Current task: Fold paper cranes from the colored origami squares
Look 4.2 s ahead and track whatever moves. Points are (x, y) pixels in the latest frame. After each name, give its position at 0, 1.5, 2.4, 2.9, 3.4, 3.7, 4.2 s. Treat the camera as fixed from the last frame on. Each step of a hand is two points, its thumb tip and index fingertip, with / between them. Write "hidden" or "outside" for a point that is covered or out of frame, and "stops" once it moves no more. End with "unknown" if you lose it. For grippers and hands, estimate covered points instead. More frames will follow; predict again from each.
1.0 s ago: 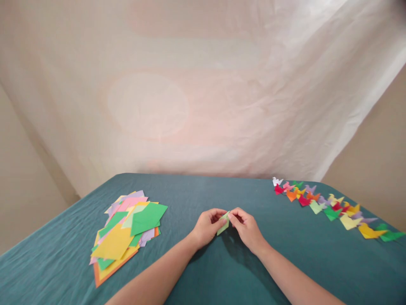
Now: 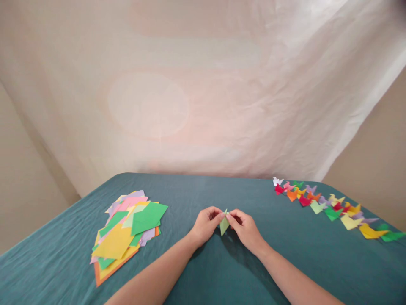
left hand: (225, 214)/(224, 217) (218, 225)/(228, 224) (215, 232)/(229, 231) (210, 232)/(229, 237) (215, 226)/(226, 223) (221, 227)/(228, 224) (222, 227)/(228, 224)
right hand: (228, 216)/(227, 221) (230, 217)/(228, 220) (228, 222)/(227, 220) (227, 229)/(227, 220) (233, 228)/(228, 220) stops

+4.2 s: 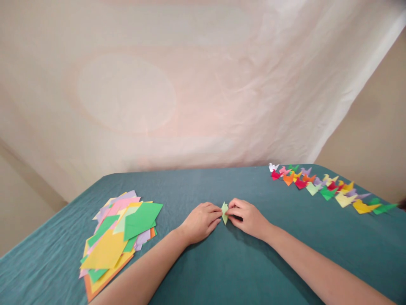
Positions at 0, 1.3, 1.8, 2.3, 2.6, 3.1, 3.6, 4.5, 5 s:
right hand: (231, 217)/(225, 218) (228, 212)/(230, 216) (228, 210)/(229, 215) (228, 208)/(228, 214) (228, 208)/(229, 213) (228, 208)/(229, 213) (229, 209)/(230, 212) (230, 215)/(224, 217) (233, 220)/(226, 218)

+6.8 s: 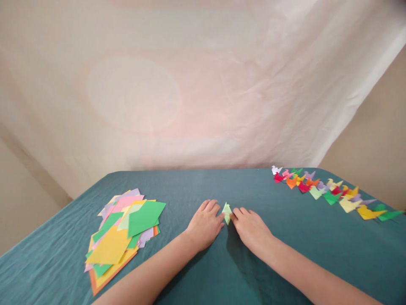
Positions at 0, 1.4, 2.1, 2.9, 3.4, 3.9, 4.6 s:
right hand: (237, 222)/(234, 223) (236, 219)/(233, 222) (233, 215)/(227, 212) (232, 214)/(227, 211) (237, 215)/(225, 210) (235, 210)/(234, 211) (229, 212)/(233, 211)

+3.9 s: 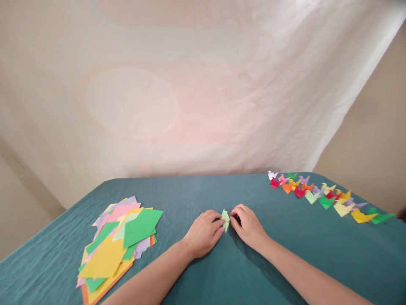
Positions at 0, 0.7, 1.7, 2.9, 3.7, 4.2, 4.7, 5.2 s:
left hand: (225, 229)/(229, 223) (222, 225)/(229, 222) (220, 223)/(219, 203) (219, 224)/(220, 205) (223, 225)/(225, 216) (223, 228)/(223, 226) (222, 224)/(222, 226) (219, 226)/(228, 220)
right hand: (233, 217)/(232, 218) (228, 219)/(231, 218) (228, 221)/(225, 222) (229, 222)/(228, 225) (231, 221)/(228, 223) (229, 223)/(227, 228) (228, 222)/(228, 226) (227, 218)/(228, 223)

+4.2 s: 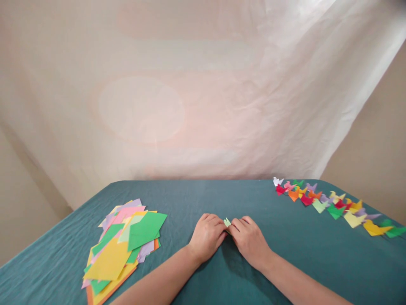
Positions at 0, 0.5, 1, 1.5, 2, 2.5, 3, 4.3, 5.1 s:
left hand: (227, 234)/(227, 232) (226, 230)/(226, 232) (224, 232)/(233, 226) (231, 240)/(236, 226) (233, 251)/(234, 228) (233, 252)/(233, 229) stops
right hand: (233, 229)/(232, 235) (233, 229)/(232, 233) (231, 224)/(232, 229) (232, 224)/(233, 228) (232, 224)/(233, 226) (238, 230)/(227, 227) (241, 238)/(228, 229) stops

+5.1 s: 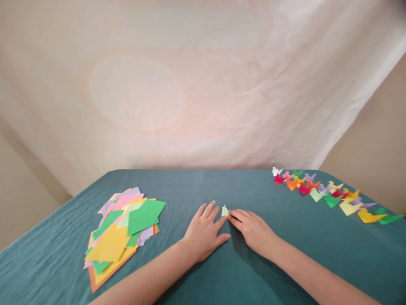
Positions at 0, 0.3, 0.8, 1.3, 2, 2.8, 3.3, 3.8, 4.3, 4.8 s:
left hand: (231, 236)/(228, 217) (229, 234)/(228, 217) (227, 234)/(227, 217) (228, 236)/(227, 217) (228, 236)/(227, 218) (226, 233)/(226, 221) (221, 210)/(223, 202) (226, 215)/(225, 214) (227, 217)/(226, 218) (229, 219)/(230, 217)
right hand: (239, 224)/(226, 219) (240, 225)/(226, 219) (241, 225)/(227, 219) (241, 226)/(227, 218) (241, 224)/(227, 219) (239, 224)/(227, 218) (243, 222)/(227, 211) (239, 216)/(233, 211) (235, 220)/(232, 217) (235, 219)/(231, 215)

